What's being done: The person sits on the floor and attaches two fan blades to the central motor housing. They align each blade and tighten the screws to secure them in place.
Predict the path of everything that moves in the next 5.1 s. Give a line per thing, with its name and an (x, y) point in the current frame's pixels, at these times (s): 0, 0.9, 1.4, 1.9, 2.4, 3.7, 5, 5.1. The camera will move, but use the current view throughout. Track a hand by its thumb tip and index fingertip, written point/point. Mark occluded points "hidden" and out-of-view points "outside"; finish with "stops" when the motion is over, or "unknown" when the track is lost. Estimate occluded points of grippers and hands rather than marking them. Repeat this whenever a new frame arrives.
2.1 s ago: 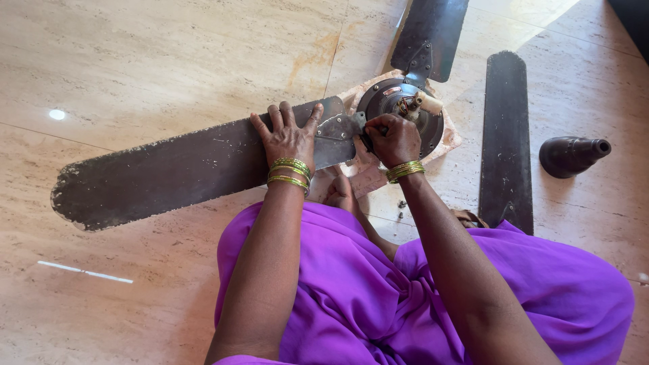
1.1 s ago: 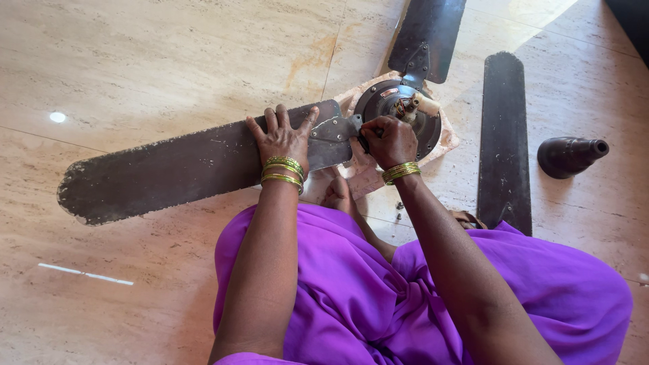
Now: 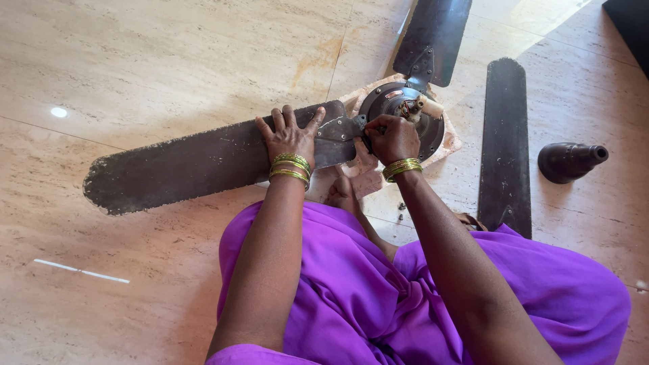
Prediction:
dark fan blade with chipped edges: (217, 159) (222, 155) (229, 150) (224, 150) stops
black-handled screwdriver: (367, 144) (448, 186) (427, 201) (410, 207) (417, 205) (364, 124) stops
right hand: (368, 129)/(367, 126) (430, 184)/(430, 176) (424, 200)/(419, 197) (406, 206)/(400, 203) (410, 204)/(408, 199) (369, 112)/(359, 114) stops

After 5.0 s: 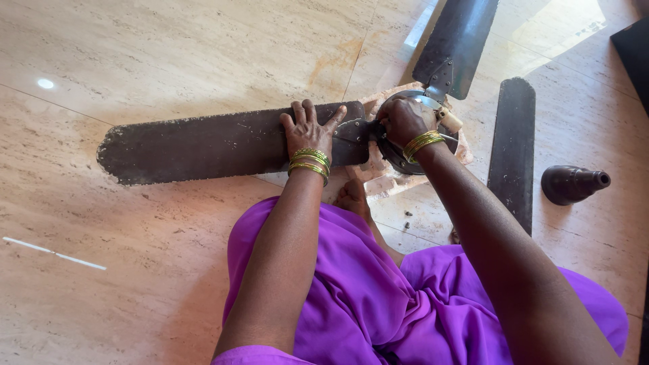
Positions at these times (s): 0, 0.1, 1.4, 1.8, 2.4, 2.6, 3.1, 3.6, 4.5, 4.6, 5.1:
black-handled screwdriver: (381, 130) (381, 130) (382, 128) (383, 126) (380, 129) (379, 129) (433, 146) (434, 166) (437, 152) (432, 143) (418, 132)
left hand: (319, 150)/(343, 105) (319, 148)/(343, 105) (315, 148)/(343, 105) (314, 150)/(343, 104) (316, 147)/(343, 105) (317, 149)/(343, 104) (317, 156)/(342, 105) (310, 154)/(340, 106) (307, 165)/(340, 110) (307, 162)/(341, 110) (310, 157)/(339, 110)
right hand: (386, 122)/(380, 122) (386, 121)/(379, 121) (383, 119)/(380, 119) (386, 119)/(380, 118) (380, 122)/(380, 119) (381, 121)/(381, 120) (376, 122)/(382, 120) (426, 158)/(421, 130) (429, 151)/(441, 142) (425, 143)/(436, 133) (411, 132)/(416, 123)

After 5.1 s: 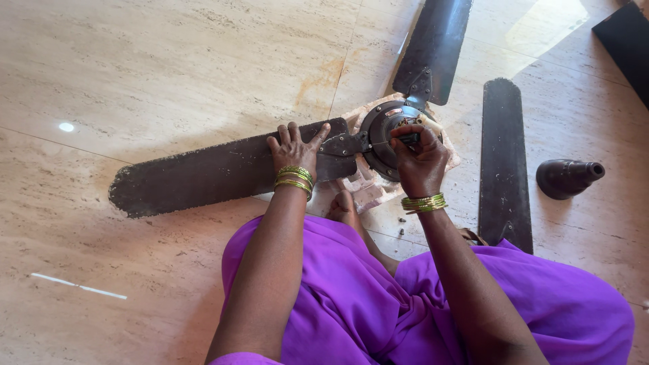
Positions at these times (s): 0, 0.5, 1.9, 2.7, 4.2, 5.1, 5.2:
black-handled screwdriver: (400, 140) (394, 142) (387, 142) (413, 138) (399, 137) (399, 128) (396, 136)
right hand: (392, 140)/(396, 131) (391, 145)/(390, 135) (379, 149)/(380, 143) (403, 138)/(408, 130) (391, 144)/(392, 140) (385, 130)/(390, 125) (386, 140)/(388, 134)

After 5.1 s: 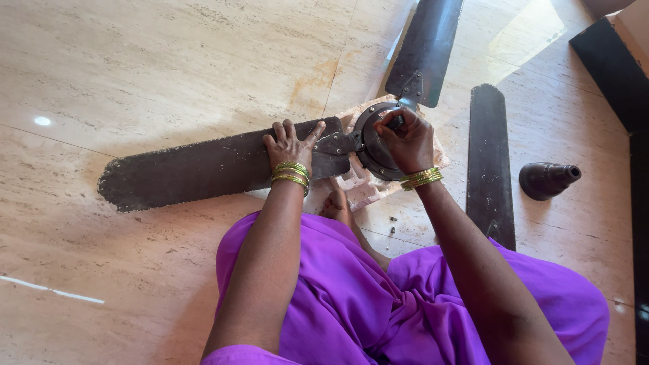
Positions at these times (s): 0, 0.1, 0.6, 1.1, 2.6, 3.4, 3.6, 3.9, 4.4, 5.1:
right hand: (378, 127)/(382, 122) (378, 137)/(380, 132) (385, 140)/(387, 136) (379, 137)/(381, 133) (375, 127)/(386, 100) (381, 125)/(388, 115) (380, 123)/(392, 118) (374, 122)/(393, 119) (390, 130)/(386, 118) (381, 134)/(381, 126)

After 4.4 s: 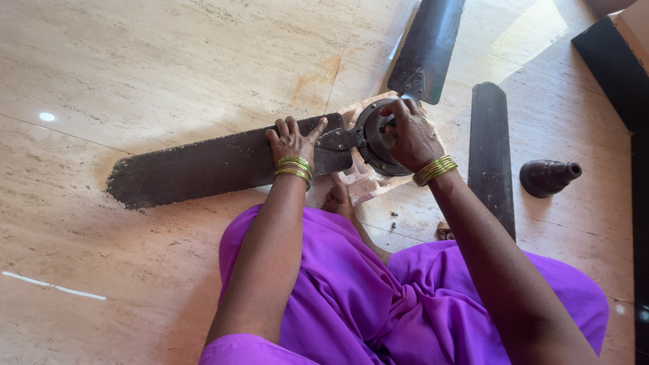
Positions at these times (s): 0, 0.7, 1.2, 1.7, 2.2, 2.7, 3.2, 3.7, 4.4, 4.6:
black-handled screwdriver: (385, 122) (386, 124) (381, 108) (383, 119) stops
right hand: (391, 127)/(387, 115) (382, 131)/(381, 123) (371, 114)/(379, 108) (367, 117)/(386, 118) (386, 126)/(382, 118) (372, 120)/(385, 118) (377, 121)/(378, 108) (374, 119)/(379, 112) (382, 121)/(384, 106) (387, 127)/(380, 104)

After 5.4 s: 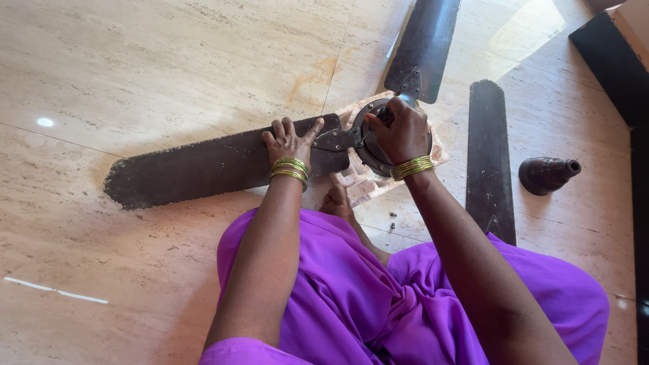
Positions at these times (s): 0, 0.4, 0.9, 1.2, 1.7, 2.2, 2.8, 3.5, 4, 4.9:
black-handled screwdriver: (382, 119) (375, 125) (377, 121) (378, 120) (381, 123) (374, 130) (379, 123) (374, 129) (372, 125) (376, 122)
right hand: (367, 118)/(386, 116) (375, 128)/(371, 108) (369, 123)/(371, 117) (364, 120)/(377, 119) (366, 123)/(382, 123) (378, 134)/(373, 124) (366, 129)/(383, 124) (371, 137)/(377, 124) (373, 130)/(363, 120) (367, 125)/(375, 118)

